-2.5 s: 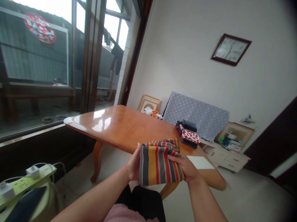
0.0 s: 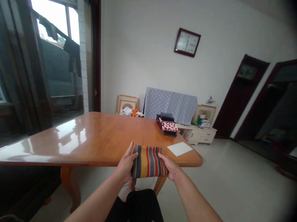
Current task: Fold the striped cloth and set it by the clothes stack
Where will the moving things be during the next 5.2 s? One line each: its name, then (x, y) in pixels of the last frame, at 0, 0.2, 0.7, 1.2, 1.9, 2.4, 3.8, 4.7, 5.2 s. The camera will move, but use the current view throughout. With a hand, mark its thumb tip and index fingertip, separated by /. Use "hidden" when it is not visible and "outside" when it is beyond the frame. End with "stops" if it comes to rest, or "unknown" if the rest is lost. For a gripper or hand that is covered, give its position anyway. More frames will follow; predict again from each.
striped cloth: (149, 162) (156, 155) (164, 143) (168, 130) (170, 123) stops
left hand: (139, 153)/(132, 144) (147, 146)/(146, 139) (156, 135)/(154, 130) (162, 125)/(162, 120) (165, 119)/(164, 115) (166, 119)/(165, 116) (169, 122)/(169, 122) (165, 124)/(163, 120) (162, 122)/(164, 127)
right hand: (158, 154)/(155, 155) (164, 148)/(161, 149) (170, 138)/(167, 140) (174, 127)/(172, 128) (174, 119)/(174, 120) (175, 121)/(174, 122) (172, 123)/(171, 123) (177, 118)/(176, 119) (177, 123)/(178, 128)

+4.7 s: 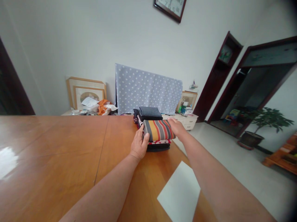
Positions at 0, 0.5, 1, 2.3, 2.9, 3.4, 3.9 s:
striped cloth: (158, 130) (157, 131) (159, 128) outside outside outside outside
left hand: (147, 135)/(144, 125) (142, 130)/(145, 137) (153, 127)/(151, 128) unknown
right hand: (169, 118)/(166, 119) (170, 129)/(171, 137) (170, 128)/(170, 131) outside outside/(144, 207) (140, 200)/(147, 179) outside

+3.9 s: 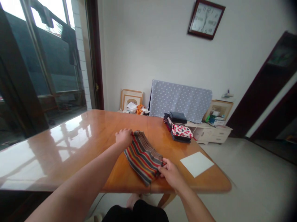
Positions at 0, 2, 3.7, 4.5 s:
striped cloth: (143, 157) (124, 162) (134, 164) (132, 167)
left hand: (132, 138)/(133, 136) (104, 152)/(105, 154) (116, 149)/(121, 139) (108, 156)/(111, 152)
right hand: (161, 164)/(161, 159) (147, 155)/(152, 156) (151, 147)/(148, 143) (157, 156)/(156, 155)

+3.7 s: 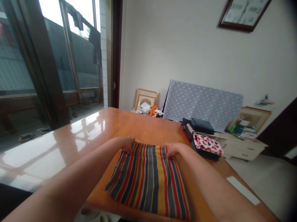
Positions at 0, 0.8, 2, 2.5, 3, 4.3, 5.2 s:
striped cloth: (148, 177) (149, 188) (154, 195) (154, 190) (146, 191) (146, 186) (147, 188)
left hand: (129, 155)/(135, 144) (122, 168)/(126, 164) (131, 205)/(133, 201) (150, 207)/(152, 198) outside/(177, 211) (176, 196)/(173, 196) outside
right hand: (170, 160)/(165, 152) (181, 177)/(180, 175) (185, 213)/(181, 202) (187, 211)/(182, 208) outside/(199, 209) (186, 187)/(188, 190) (192, 206)/(193, 217)

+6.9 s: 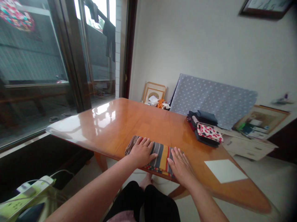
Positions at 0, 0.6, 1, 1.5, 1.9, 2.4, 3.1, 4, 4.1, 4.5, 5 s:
striped cloth: (154, 154) (155, 155) (154, 153) (155, 153) (155, 156) (160, 152) (170, 146) (169, 144) (169, 144) (170, 149) (171, 148)
left hand: (158, 154)/(155, 144) (157, 160)/(154, 144) (158, 160)/(154, 144) (158, 161)/(153, 144) (136, 149)/(134, 139) (142, 138)/(144, 134) (152, 144)/(153, 144) (170, 172)/(173, 172) (169, 174)/(172, 173) (159, 153)/(161, 155) unknown
right hand: (169, 160)/(172, 150) (170, 161)/(174, 150) (161, 150)/(164, 141) (160, 151)/(162, 142) (169, 155)/(171, 144) (174, 154)/(179, 147) (172, 161)/(172, 151) (174, 156)/(169, 156) (171, 159)/(166, 158) (166, 169)/(162, 166) (165, 169)/(161, 163)

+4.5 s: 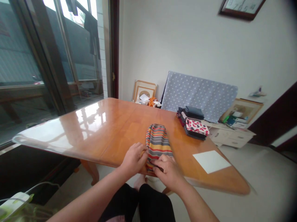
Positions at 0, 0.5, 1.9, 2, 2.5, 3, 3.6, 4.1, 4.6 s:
striped cloth: (158, 147) (160, 146) (160, 150) (160, 149) (159, 146) (158, 134) (157, 133) (158, 132) (161, 133)
right hand: (155, 168)/(150, 165) (154, 168)/(150, 163) (182, 167)/(173, 155) (181, 166)/(173, 153) (172, 156)/(165, 154) unknown

